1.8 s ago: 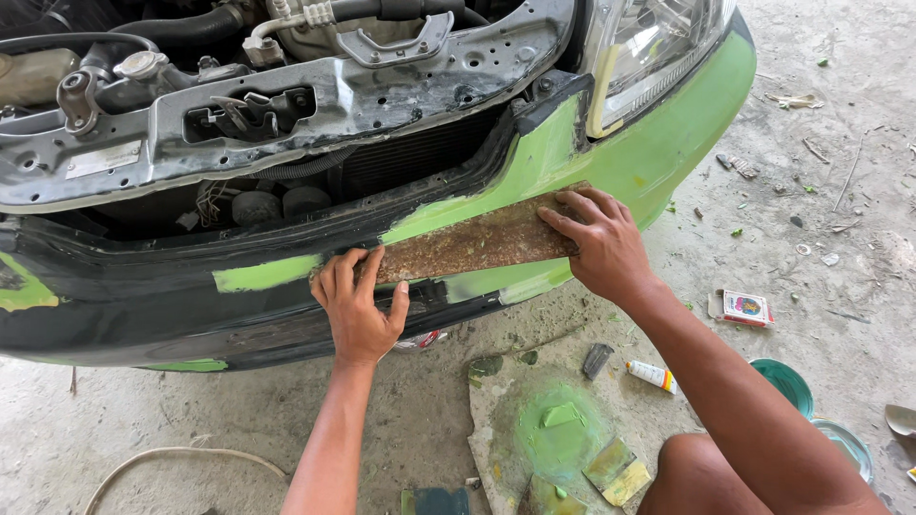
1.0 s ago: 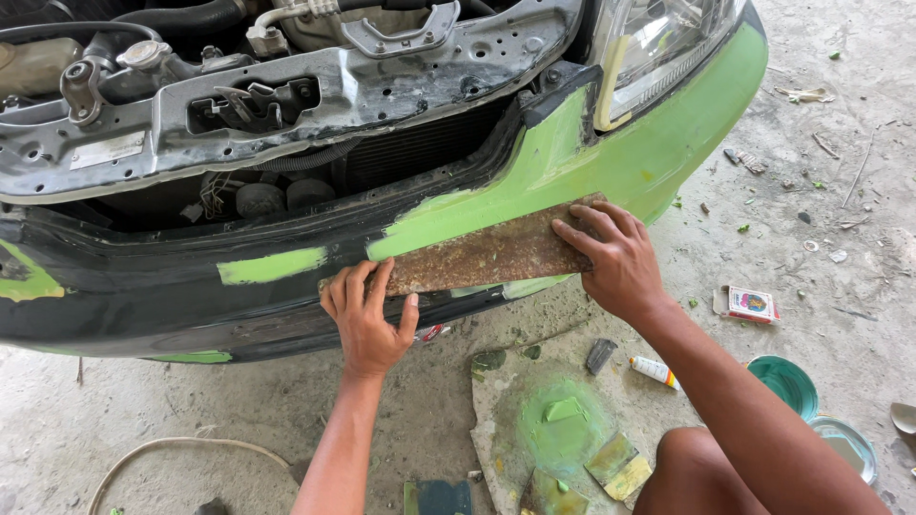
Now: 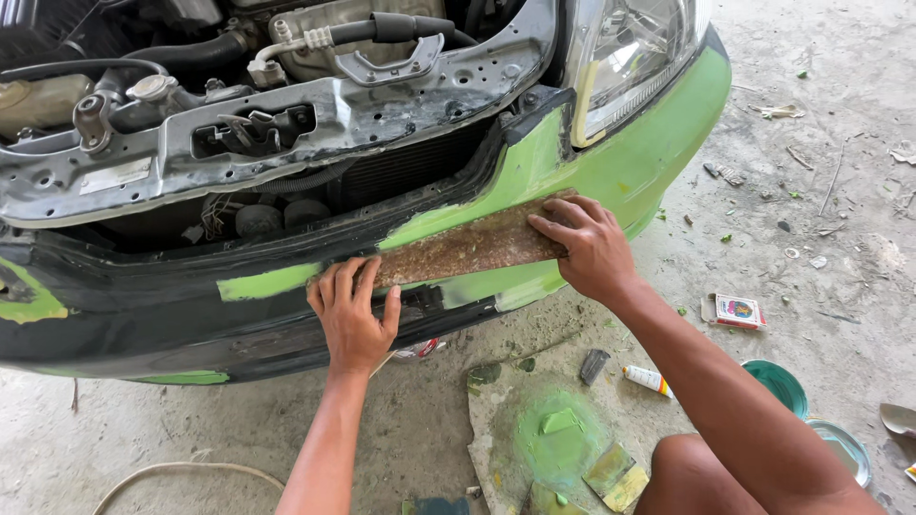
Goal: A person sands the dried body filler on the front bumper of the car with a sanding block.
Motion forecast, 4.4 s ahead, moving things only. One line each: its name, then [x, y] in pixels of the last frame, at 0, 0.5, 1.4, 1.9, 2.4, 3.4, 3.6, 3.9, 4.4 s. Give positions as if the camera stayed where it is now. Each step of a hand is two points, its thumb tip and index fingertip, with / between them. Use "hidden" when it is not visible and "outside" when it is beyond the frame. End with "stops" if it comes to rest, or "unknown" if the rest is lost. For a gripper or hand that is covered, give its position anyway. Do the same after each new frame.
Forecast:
long rusty metal blade: [451, 250] [431, 265] [464, 264] [458, 246] [455, 250] [452, 251] [451, 254] [452, 264] [455, 283]
left hand: [396, 294]/[381, 269] [376, 308]/[360, 279] [405, 308]/[392, 284] [396, 293]/[376, 271] [396, 292]/[379, 268] [405, 293]/[384, 269] [403, 297]/[383, 272] [402, 305]/[382, 280] [404, 325]/[385, 296]
right hand: [568, 259]/[533, 229] [550, 272]/[511, 245] [575, 266]/[547, 241] [571, 257]/[539, 230] [576, 259]/[538, 227] [576, 254]/[534, 228] [575, 259]/[534, 231] [577, 267]/[534, 239] [582, 292]/[538, 260]

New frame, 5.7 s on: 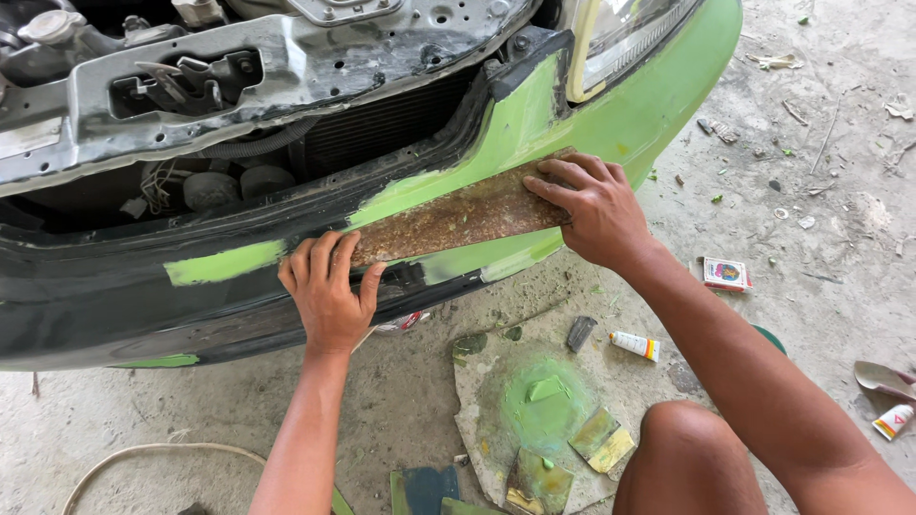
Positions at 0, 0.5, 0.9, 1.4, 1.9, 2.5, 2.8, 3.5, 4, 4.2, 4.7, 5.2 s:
long rusty metal blade: [438, 223] [439, 229] [446, 245] [458, 261] [455, 252] [440, 221] [441, 220] [443, 237] [455, 261] [463, 273] [426, 252] [473, 237]
left hand: [385, 272]/[359, 245] [387, 279]/[360, 250] [395, 295]/[365, 264] [409, 311]/[381, 283] [408, 306]/[378, 274] [382, 268]/[360, 241] [381, 269]/[362, 242] [388, 283]/[368, 256] [399, 308]/[378, 278] [408, 327]/[386, 293] [320, 303]/[352, 282] [378, 283]/[401, 262]
right hand: [573, 226]/[529, 194] [575, 229]/[530, 201] [583, 245]/[538, 215] [574, 253]/[544, 235] [587, 244]/[548, 225] [576, 223]/[527, 194] [577, 225]/[527, 195] [583, 240]/[535, 208] [594, 262]/[546, 232] [601, 273]/[552, 243] [562, 248]/[515, 225] [604, 235]/[564, 212]

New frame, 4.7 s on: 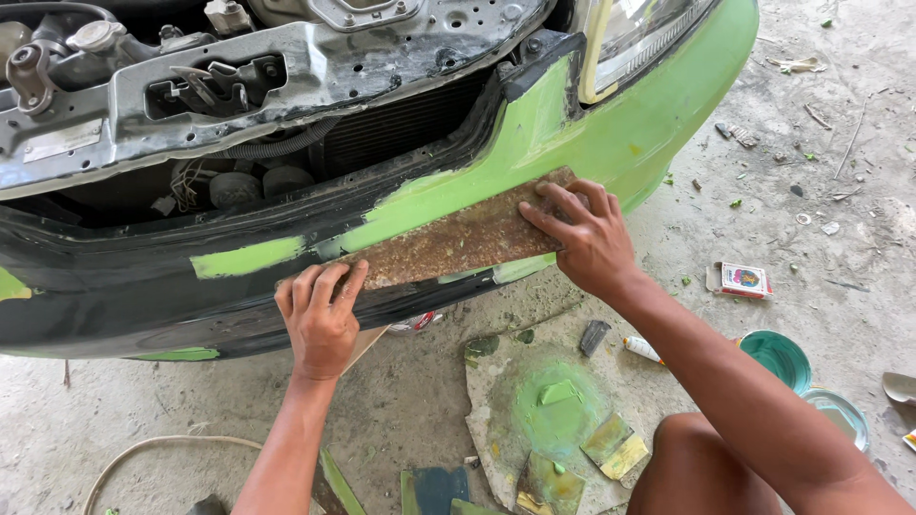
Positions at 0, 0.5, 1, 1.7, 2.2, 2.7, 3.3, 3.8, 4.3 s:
long rusty metal blade: [438, 246] [484, 233] [489, 259] [465, 236] [452, 215] [451, 216] [455, 226] [459, 242] [471, 264]
left hand: [335, 293]/[366, 274] [391, 276]/[413, 255] [394, 304]/[416, 286] [367, 287]/[389, 261] [364, 267]/[377, 241] [392, 260]/[378, 237] [395, 271]/[381, 248] [403, 289]/[386, 263] [413, 313]/[397, 288]
right hand: [573, 244]/[526, 221] [615, 232]/[575, 208] [612, 263]/[574, 236] [606, 234]/[565, 209] [592, 222]/[544, 190] [592, 222]/[541, 190] [594, 231]/[544, 199] [603, 249]/[552, 216] [617, 268]/[565, 235]

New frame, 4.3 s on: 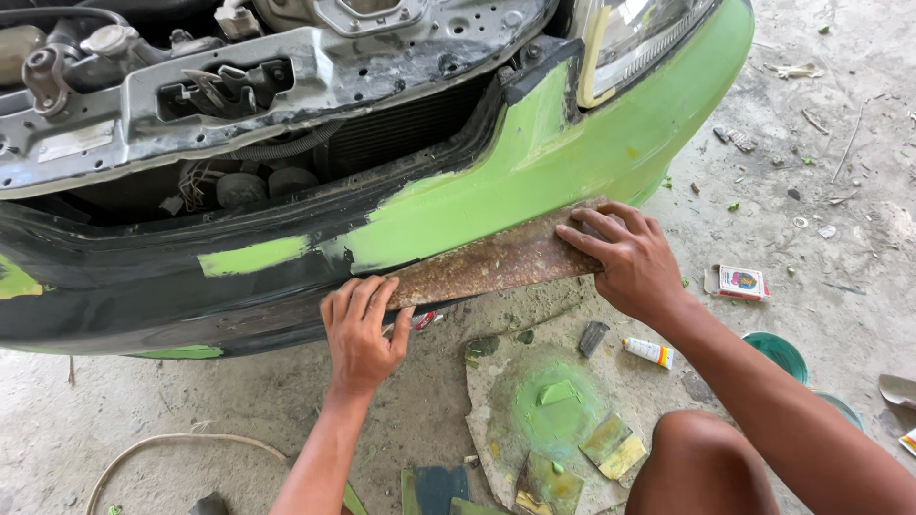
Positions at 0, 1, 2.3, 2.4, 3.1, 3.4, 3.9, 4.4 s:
long rusty metal blade: [469, 266] [451, 221] [471, 259] [471, 263] [456, 223] stops
left hand: [412, 314]/[397, 289] [393, 267]/[380, 244] [413, 306]/[399, 281] [413, 307]/[401, 285] [393, 269]/[384, 241] [390, 270]/[381, 245] [389, 269]/[379, 243] [403, 271]/[380, 241]
right hand: [613, 271]/[561, 238] [586, 227]/[539, 195] [584, 255]/[553, 237] [581, 256]/[554, 240] [592, 231]/[539, 196] [587, 230]/[535, 197] stops

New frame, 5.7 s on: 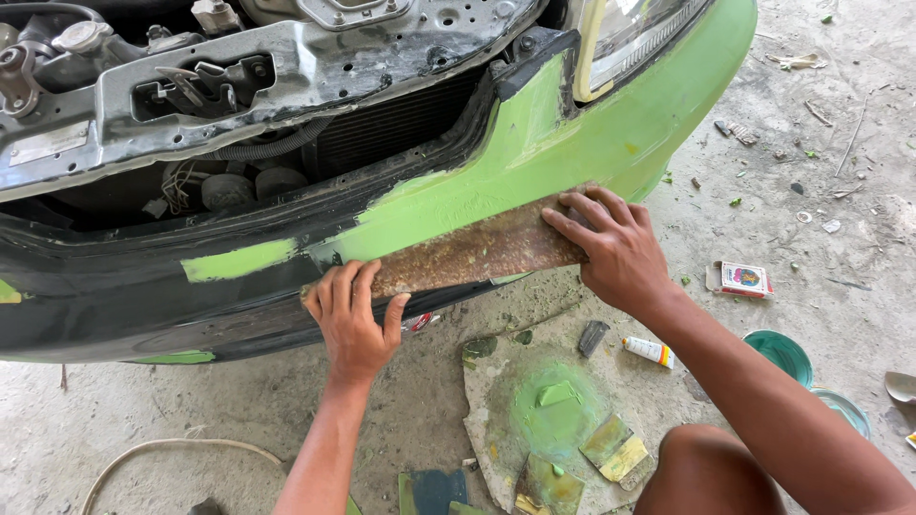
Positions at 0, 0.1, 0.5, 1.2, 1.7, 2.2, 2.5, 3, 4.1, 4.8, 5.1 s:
long rusty metal blade: [458, 256] [463, 266] [440, 221] [441, 220] [441, 225] [447, 240] [455, 258] [445, 261] [488, 278] [439, 222] [439, 220]
left hand: [409, 304]/[380, 273] [415, 314]/[384, 283] [391, 265]/[366, 239] [393, 261]/[367, 236] [395, 266]/[370, 241] [404, 285]/[376, 255] [414, 308]/[382, 271] [354, 309]/[371, 285] [405, 317]/[422, 295] [385, 262]/[376, 238] [396, 261]/[373, 234]
right hand: [598, 261]/[549, 225] [605, 267]/[555, 232] [581, 227]/[532, 191] [582, 221]/[531, 188] [585, 225]/[534, 193] [593, 247]/[541, 207] [596, 260]/[544, 221] [572, 251]/[529, 220] [608, 258]/[573, 242] [579, 219]/[526, 190] [579, 220]/[526, 189]

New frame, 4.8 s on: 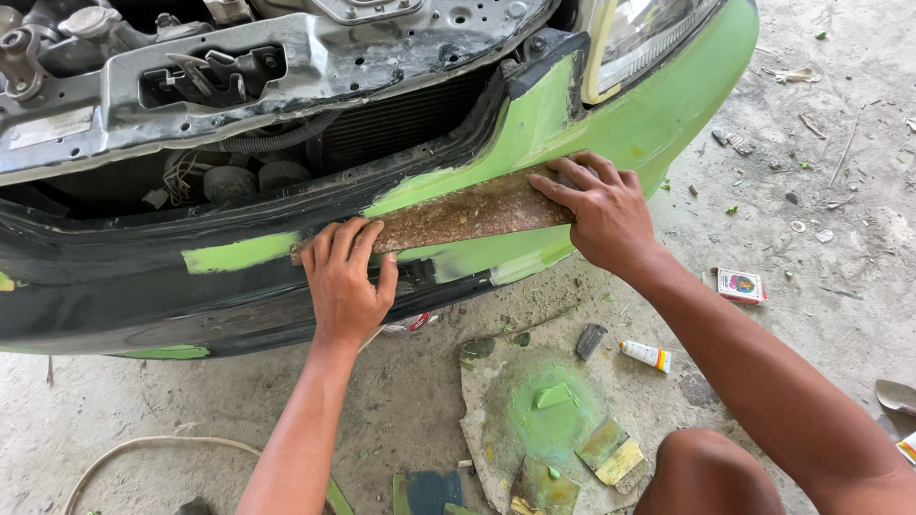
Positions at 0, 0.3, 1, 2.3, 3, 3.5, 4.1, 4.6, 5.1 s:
long rusty metal blade: [447, 219] [447, 217] [440, 226] [435, 224] [435, 227] [438, 246] [459, 277] [440, 222] [445, 233]
left hand: [392, 258]/[383, 233] [403, 257]/[380, 230] [394, 264]/[372, 235] [389, 267]/[368, 236] [398, 267]/[370, 239] [405, 287]/[377, 255] [421, 324]/[396, 290] [393, 262]/[383, 233] [397, 275]/[389, 243]
right hand: [586, 220]/[534, 190] [586, 220]/[535, 188] [576, 226]/[530, 191] [569, 221]/[521, 194] [574, 223]/[524, 197] [585, 245]/[533, 213] [604, 278]/[550, 243] [582, 224]/[531, 191] [587, 234]/[537, 201]

